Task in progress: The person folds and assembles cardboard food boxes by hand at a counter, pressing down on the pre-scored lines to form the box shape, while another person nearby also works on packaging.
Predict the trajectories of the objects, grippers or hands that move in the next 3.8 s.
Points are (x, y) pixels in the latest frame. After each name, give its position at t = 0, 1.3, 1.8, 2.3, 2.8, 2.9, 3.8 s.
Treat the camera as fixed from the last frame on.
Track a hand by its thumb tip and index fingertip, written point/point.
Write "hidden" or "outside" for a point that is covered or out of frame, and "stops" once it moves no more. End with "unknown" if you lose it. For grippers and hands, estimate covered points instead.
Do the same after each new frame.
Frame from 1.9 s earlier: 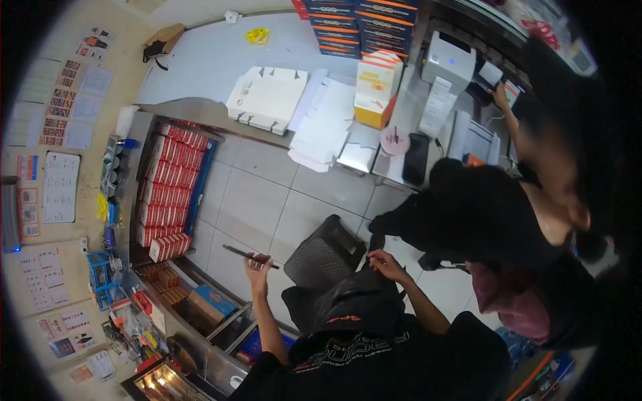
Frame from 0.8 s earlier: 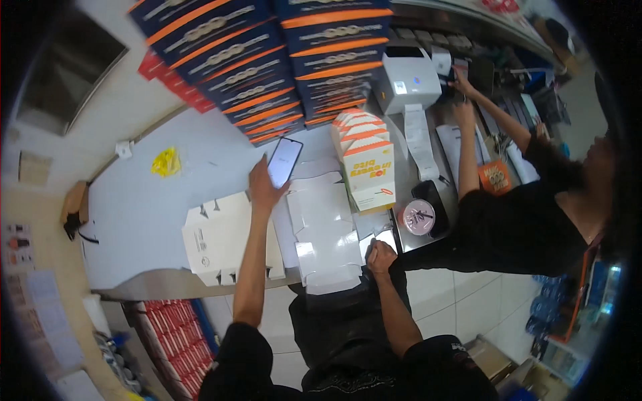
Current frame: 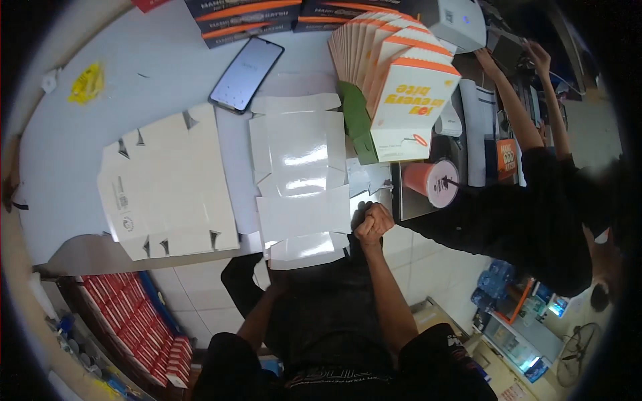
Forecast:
white, orange and yellow cardboard food box: (300, 178) (303, 167) (301, 227) (310, 329) (352, 321) (375, 319) (365, 307)
left hand: (297, 277)/(293, 270) (295, 215)/(310, 196) (275, 245)/(283, 240) (354, 330)/(359, 333) (369, 319)/(373, 318) (369, 317)/(371, 315) (357, 315)/(355, 316)
right hand: (370, 213)/(371, 217) (395, 273)/(389, 276) (348, 285)/(346, 278) (370, 313)/(371, 306) (391, 304)/(391, 301) (387, 309)/(389, 307) (362, 308)/(365, 309)

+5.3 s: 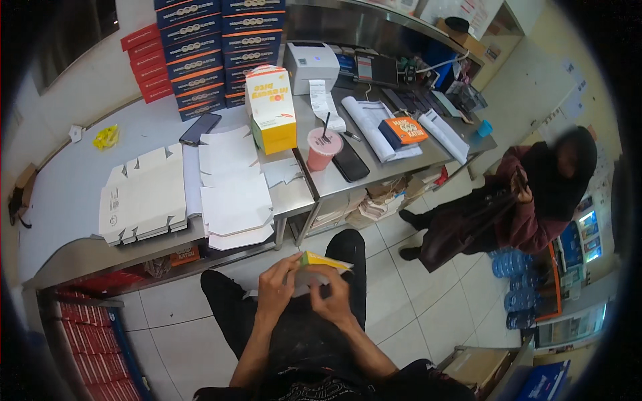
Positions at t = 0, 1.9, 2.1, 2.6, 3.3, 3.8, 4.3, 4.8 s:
white, orange and yellow cardboard food box: (316, 273) (306, 242) (304, 251) (308, 273) (333, 281) (338, 278) (328, 263) (320, 261)
left hand: (293, 269)/(294, 261) (308, 270)/(307, 265) (313, 286)/(319, 283) (284, 294)/(284, 277) (287, 287)/(285, 279) (293, 283)/(293, 281) (294, 286)/(291, 285) (285, 274)/(276, 270)
right hand: (314, 282)/(311, 270) (307, 268)/(307, 266) (350, 259)/(350, 250) (311, 301)/(322, 306) (305, 293)/(301, 284) (310, 288)/(309, 278) (297, 286)/(298, 280) (322, 265)/(335, 253)

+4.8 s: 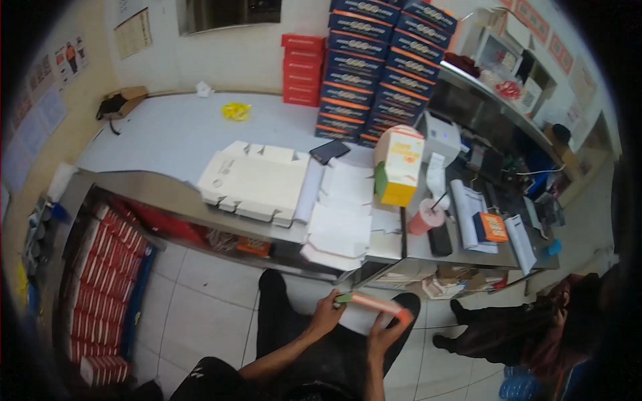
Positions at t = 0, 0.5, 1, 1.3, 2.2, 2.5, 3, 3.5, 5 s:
white, orange and yellow cardboard food box: (369, 310) (311, 314) (308, 327) (300, 319) (229, 271) (229, 271) (229, 271) hidden (345, 303)
left hand: (345, 305)/(340, 298) (351, 309)/(348, 306) (339, 330)/(339, 320) (336, 326)/(337, 316) (292, 264)/(276, 253) (238, 298)/(233, 300) (243, 292)/(233, 292) (253, 296)/(245, 296) (329, 299)/(333, 295)
right hand: (380, 311)/(395, 306) (356, 320)/(358, 315) (362, 312)/(361, 311) (354, 317)/(354, 311) (358, 324)/(361, 317) (341, 306)/(342, 302) (259, 245)/(247, 206) (252, 236)/(247, 212) (369, 304)/(370, 305)

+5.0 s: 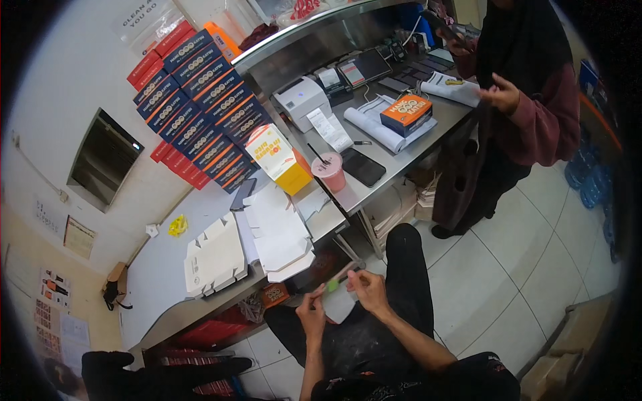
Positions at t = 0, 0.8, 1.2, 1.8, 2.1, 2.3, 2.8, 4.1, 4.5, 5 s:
white, orange and yellow cardboard food box: (341, 286) (347, 270) (333, 275) (338, 272) (334, 269) (341, 255) (327, 273) (327, 300) (332, 302) (315, 289)
left hand: (317, 296)/(317, 290) (335, 291)/(332, 290) (323, 287)/(318, 284) (331, 290)/(328, 286) (330, 288)/(326, 282) (331, 279)/(328, 273) (321, 284)/(319, 281) (286, 281)/(287, 284) (313, 284)/(312, 281) (317, 287)/(315, 283)
right hand: (348, 275)/(354, 273) (340, 279)/(339, 275) (329, 286)/(328, 282) (328, 286)/(329, 283) (332, 285)/(333, 282) (335, 274)/(334, 270) (326, 286)/(323, 279) (328, 275)/(329, 269) (321, 279)/(318, 275) (324, 287)/(320, 284)

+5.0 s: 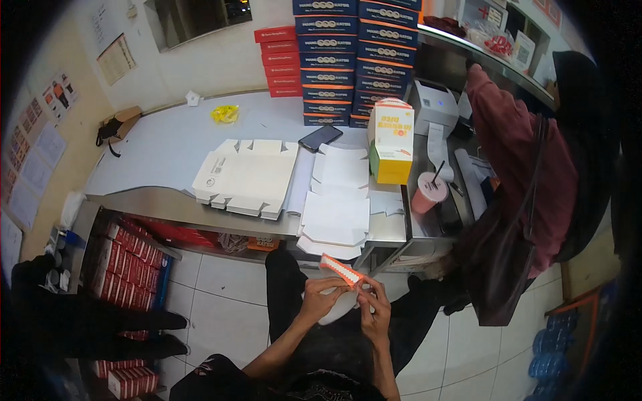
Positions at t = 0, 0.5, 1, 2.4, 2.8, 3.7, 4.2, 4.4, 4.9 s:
white, orange and yellow cardboard food box: (340, 286) (352, 274) (344, 300) (368, 258) (368, 287) (353, 204) (339, 237) (326, 252) (375, 240)
pink drink cup with straw: (428, 193) (428, 193) (428, 193) (428, 193) (428, 193) (426, 151) (421, 164) (438, 168) (478, 136)
left hand: (350, 289)/(351, 284) (351, 287)/(353, 279) (342, 282)/(345, 281) (343, 266)/(335, 234) (351, 270)/(359, 263) (354, 231)/(339, 202) (342, 264)/(331, 232) (329, 281)/(319, 252) (363, 274)/(366, 247)
right hand: (358, 295)/(357, 290) (355, 285)/(360, 278) (345, 287)/(349, 279) (370, 279)/(373, 267) (392, 267)/(393, 256) (419, 151)/(444, 139) (416, 161)/(441, 147) (435, 161)/(461, 153) (480, 122)/(495, 124)

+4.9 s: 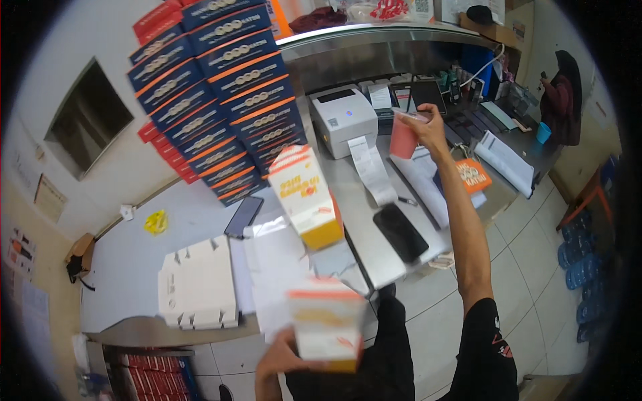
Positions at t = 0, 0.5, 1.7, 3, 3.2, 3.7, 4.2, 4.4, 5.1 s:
white, orange and yellow cardboard food box: (327, 324) (394, 189) (352, 162) (335, 157) (345, 171) (350, 164) (359, 153) (356, 140) (419, 236)
pink drink cup with straw: (405, 133) (380, 87) hidden hidden hidden hidden hidden hidden hidden
white label printer: (343, 120) (343, 120) (343, 120) (343, 120) (344, 116) (347, 106) stops
left hand: (326, 365)/(323, 332) (406, 207)/(385, 196) (364, 167)/(348, 166) (325, 152)/(328, 163) (338, 167)/(337, 179) (344, 163)/(344, 171) (352, 158)/(338, 165) (349, 141)/(341, 146) (378, 214)/(385, 222)
right hand: (401, 118)/(419, 108) (378, 79)/(391, 79) unknown

